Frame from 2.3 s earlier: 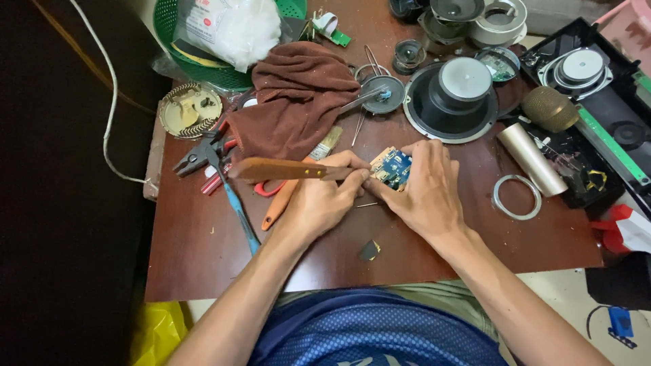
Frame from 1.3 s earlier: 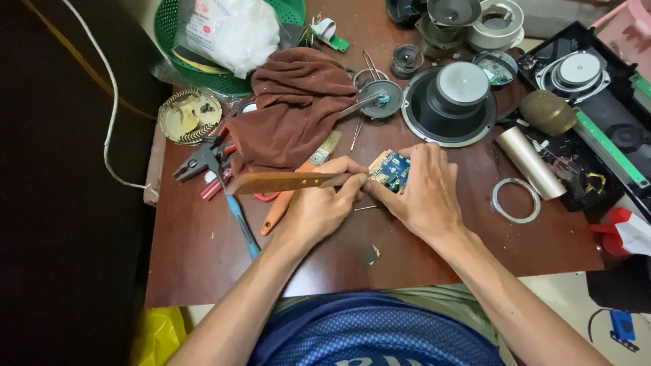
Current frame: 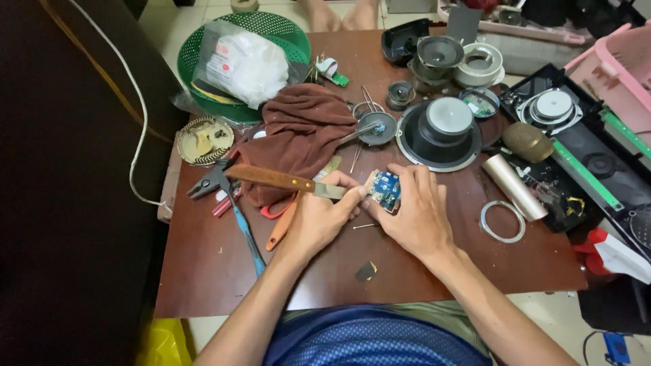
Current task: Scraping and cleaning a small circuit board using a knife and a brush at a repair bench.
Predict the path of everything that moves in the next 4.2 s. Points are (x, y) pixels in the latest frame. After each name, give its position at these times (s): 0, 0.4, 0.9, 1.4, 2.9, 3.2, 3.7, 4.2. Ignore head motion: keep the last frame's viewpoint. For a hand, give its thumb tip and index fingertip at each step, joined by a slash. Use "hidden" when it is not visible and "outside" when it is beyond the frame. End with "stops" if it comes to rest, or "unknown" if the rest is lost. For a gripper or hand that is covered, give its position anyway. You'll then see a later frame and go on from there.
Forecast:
wooden-handled knife: (301, 184) (301, 189) (301, 193) (301, 193) (310, 200) stops
right hand: (368, 206)/(390, 169) (371, 200)/(382, 174) (377, 193)/(389, 172) (377, 193)/(389, 172) (374, 199)/(387, 169) stops

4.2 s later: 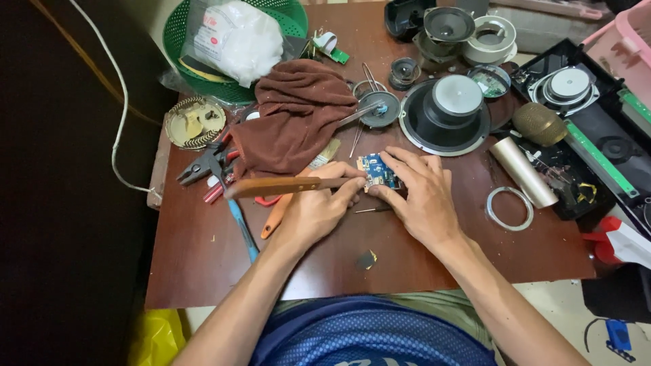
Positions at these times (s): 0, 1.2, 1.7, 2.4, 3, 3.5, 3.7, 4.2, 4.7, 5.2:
wooden-handled knife: (304, 184) (320, 189) (325, 204) (329, 206) (322, 201) (323, 199) (333, 213) (315, 186) (296, 163) (293, 167)
right hand: (373, 189)/(380, 156) (373, 190)/(378, 157) (372, 190)/(379, 157) (372, 189)/(380, 158) (371, 190)/(381, 158) (371, 188)/(380, 158) (372, 191)/(380, 157) (374, 191)/(379, 158) (371, 194)/(396, 158) (368, 193)/(391, 154)

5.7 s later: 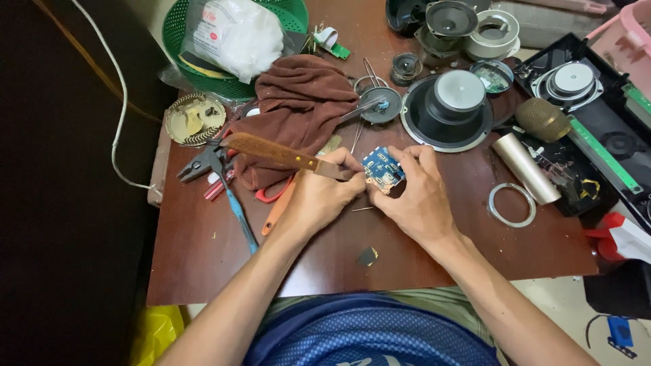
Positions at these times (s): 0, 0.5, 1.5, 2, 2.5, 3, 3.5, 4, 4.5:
wooden-handled knife: (303, 161) (302, 166) (307, 155) (282, 173) (287, 186) (292, 169) stops
small blue circuit board: (382, 170) (383, 169) (378, 166) (375, 167) (378, 164) (388, 157) stops
left hand: (366, 177)/(363, 172) (363, 173)/(364, 171) (367, 172)/(355, 176) (358, 181)/(336, 177) (354, 175)/(345, 176) (367, 172)/(348, 171) (365, 167)/(347, 169) (362, 161)/(353, 171) (366, 162)/(355, 171)
right hand: (370, 188)/(392, 149) (370, 189)/(391, 150) (381, 181)/(373, 177) (373, 193)/(396, 158) (369, 190)/(395, 149) (372, 179)/(404, 142) (376, 179)/(401, 130) stops

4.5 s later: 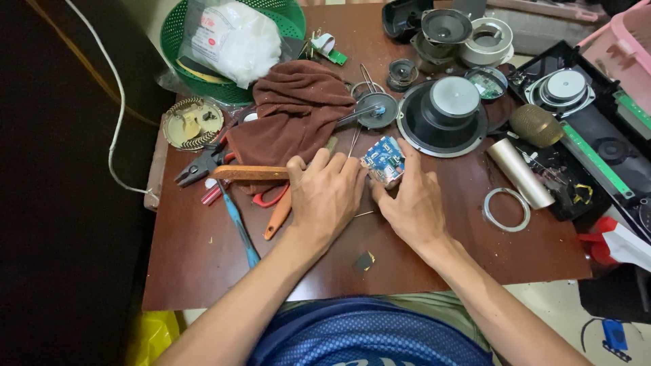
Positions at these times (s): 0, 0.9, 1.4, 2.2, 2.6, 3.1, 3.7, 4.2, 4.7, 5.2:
wooden-handled knife: (290, 174) (290, 175) (292, 181) (292, 182) (295, 182) (295, 181) (295, 182) (296, 182) (296, 179) (301, 161)
left hand: (363, 168)/(351, 176) (365, 169)/(354, 174) (366, 169)/(355, 179) (364, 166)/(353, 174) (367, 173)/(358, 182) (363, 173)/(358, 180) (363, 169)/(357, 176) (368, 172)/(360, 179) (366, 166)/(358, 174) (371, 164)/(364, 171)

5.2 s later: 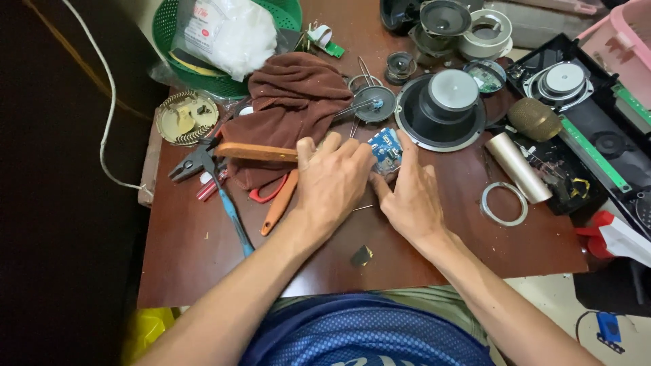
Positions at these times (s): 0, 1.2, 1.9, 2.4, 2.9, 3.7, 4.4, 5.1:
wooden-handled knife: (298, 156) (295, 152) (297, 173) (296, 166) (299, 165) (301, 160) (298, 157) (297, 155)

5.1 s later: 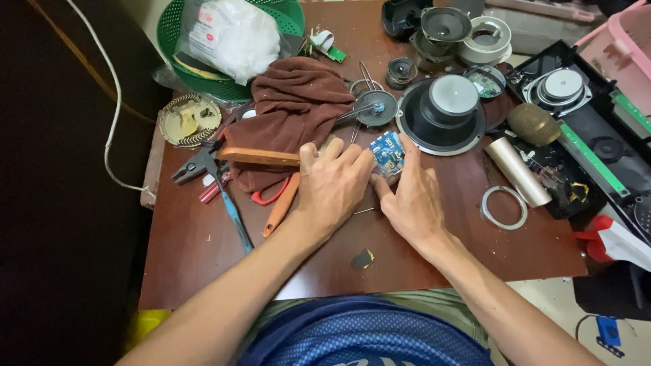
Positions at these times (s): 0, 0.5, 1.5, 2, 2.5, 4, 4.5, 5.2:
wooden-handled knife: (300, 160) (299, 166) (309, 164) (330, 130) (297, 147) (305, 178) (315, 182) (316, 188)
small blue circuit board: (386, 155) (386, 155) (386, 162) (384, 164) stops
left hand: (365, 163)/(362, 171) (370, 159)/(360, 168) (368, 173)/(369, 177) (370, 168)/(361, 170) (347, 165)/(347, 153) (364, 177)/(361, 169) (364, 179)/(366, 178) (366, 181)/(369, 181)
right hand: (373, 181)/(400, 134) (374, 182)/(397, 133) (381, 175)/(384, 158) (407, 160)/(404, 171) (417, 185)/(401, 157) (367, 188)/(400, 144) stops

